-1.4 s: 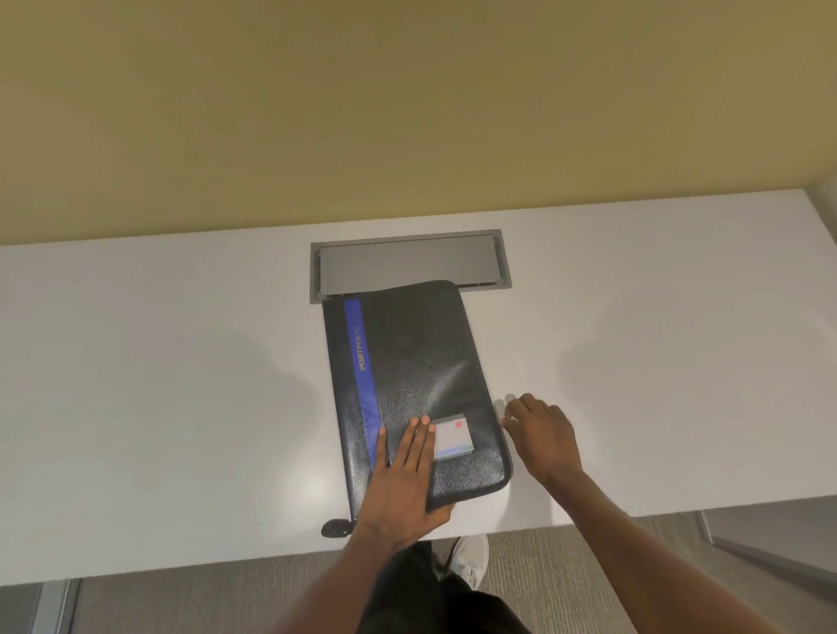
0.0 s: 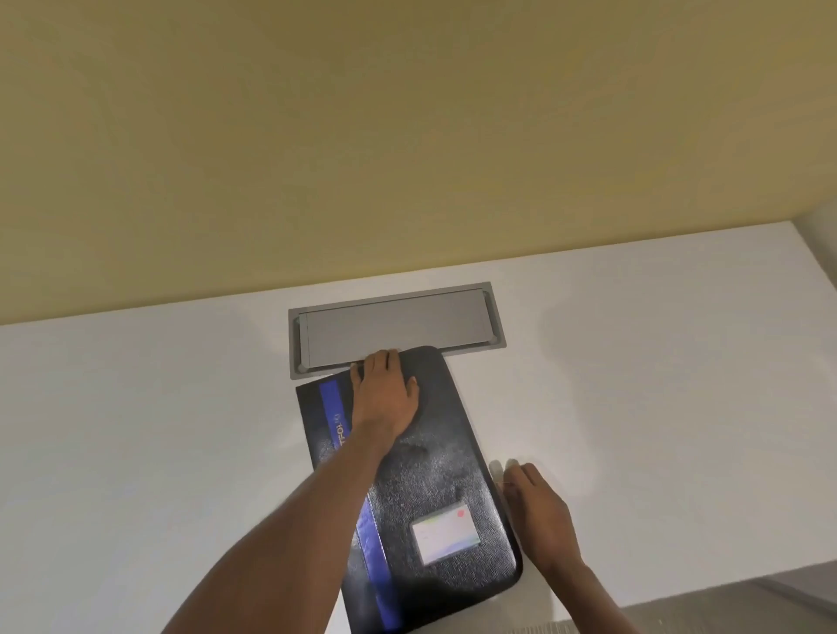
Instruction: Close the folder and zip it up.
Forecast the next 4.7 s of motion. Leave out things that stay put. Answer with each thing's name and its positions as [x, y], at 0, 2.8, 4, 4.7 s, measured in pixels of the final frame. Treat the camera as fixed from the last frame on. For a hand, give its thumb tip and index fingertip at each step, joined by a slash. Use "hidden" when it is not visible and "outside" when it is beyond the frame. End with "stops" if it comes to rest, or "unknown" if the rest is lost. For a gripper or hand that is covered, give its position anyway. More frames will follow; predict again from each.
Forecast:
black zip folder with blue stripe: [407, 481] [433, 507] [435, 506] [371, 398]
left hand: [413, 375]/[393, 350] [391, 432]/[371, 393] [385, 545]/[353, 536] [327, 436]/[301, 430]
right hand: [497, 479]/[506, 488] [427, 409]/[440, 367] [486, 543]/[515, 502] [414, 415]/[438, 389]

